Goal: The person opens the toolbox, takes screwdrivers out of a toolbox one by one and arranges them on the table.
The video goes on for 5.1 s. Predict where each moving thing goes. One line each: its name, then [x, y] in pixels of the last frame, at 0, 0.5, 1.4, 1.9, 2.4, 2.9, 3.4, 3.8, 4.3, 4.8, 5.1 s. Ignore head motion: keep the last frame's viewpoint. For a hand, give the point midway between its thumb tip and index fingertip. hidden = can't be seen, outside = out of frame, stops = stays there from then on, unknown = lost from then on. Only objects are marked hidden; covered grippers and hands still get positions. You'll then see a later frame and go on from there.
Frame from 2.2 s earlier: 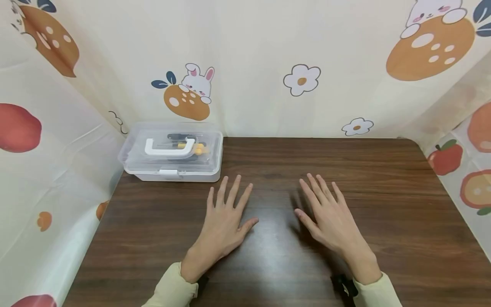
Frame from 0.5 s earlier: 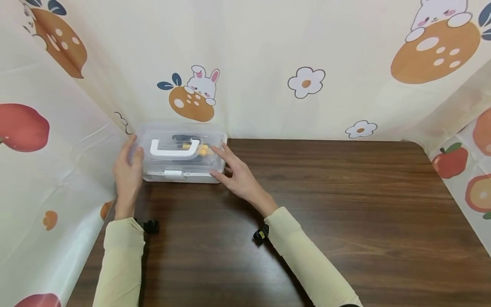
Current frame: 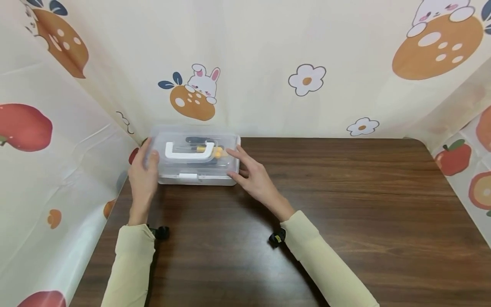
clear and white plastic toolbox: [194, 156] [215, 164] [256, 173] [275, 177] [279, 177] stops
left hand: [150, 144] [173, 151] [216, 167] [238, 177] [244, 179] [272, 188] stops
right hand: [227, 163] [253, 172] [300, 185] [321, 189] [333, 191] [300, 215] [283, 208] [285, 208] [285, 204] [281, 220] [284, 221]

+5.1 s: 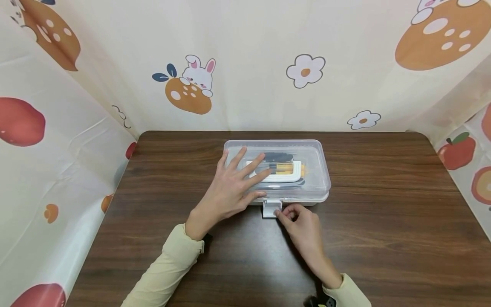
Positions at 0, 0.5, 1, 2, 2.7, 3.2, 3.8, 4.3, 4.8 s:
clear and white plastic toolbox: [277, 172] [277, 172] [278, 172] [278, 173] [275, 181] [270, 196] [262, 204] stops
left hand: [268, 182] [267, 181] [269, 165] [268, 129] [247, 128] [223, 151] [207, 178] [202, 196] [196, 200]
right hand: [281, 216] [315, 212] [314, 188] [318, 192] [330, 192] [333, 185] [327, 175] [324, 171] [324, 171]

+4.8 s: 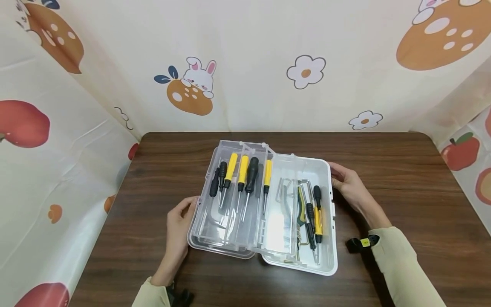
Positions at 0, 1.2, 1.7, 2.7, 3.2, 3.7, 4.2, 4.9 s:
slim black screwdriver: [318, 197] [318, 197] [318, 197] [315, 199] [314, 200] [318, 188] [350, 180] [350, 186]
right hand: [326, 171] [329, 169] [316, 188] [317, 199] [313, 197] [328, 188] [357, 182] [357, 187]

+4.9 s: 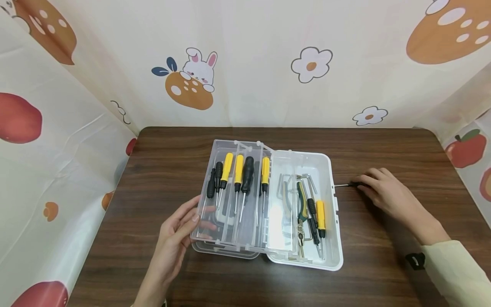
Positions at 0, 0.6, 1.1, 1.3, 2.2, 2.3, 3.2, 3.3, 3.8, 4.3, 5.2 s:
slim black screwdriver: [353, 184] [352, 171] stops
small black screwdriver: [315, 234] [315, 234] [316, 241] [317, 241] [316, 242] [317, 242] [314, 220] [317, 218] [351, 196] [364, 193] [363, 194]
right hand: [360, 185] [321, 215] [312, 237] [313, 240] [314, 237] [313, 236] [323, 219] [329, 216] [357, 197] [370, 195] [358, 191]

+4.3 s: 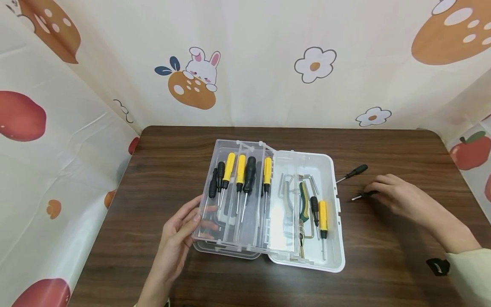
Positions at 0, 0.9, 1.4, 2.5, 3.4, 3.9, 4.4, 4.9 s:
small black screwdriver: [315, 209] [315, 209] [315, 209] [314, 217] [313, 215] [318, 196] [354, 187] [373, 204]
right hand: [373, 196] [360, 193] [336, 196] [315, 219] [315, 212] [329, 200] [362, 188] [382, 206]

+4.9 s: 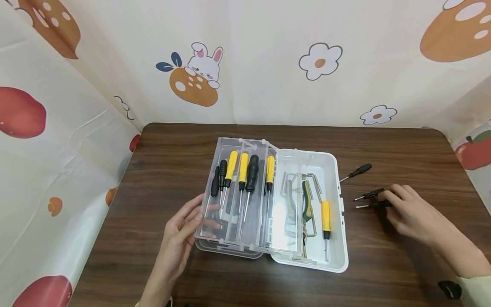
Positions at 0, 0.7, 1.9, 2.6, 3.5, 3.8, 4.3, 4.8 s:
large black screwdriver: [252, 177] [252, 177] [252, 177] [250, 186] [292, 173] [332, 173] [377, 181] [379, 184]
right hand: [387, 206] [381, 206] [274, 180] [247, 184] [299, 174] [335, 174] [382, 182] [385, 184]

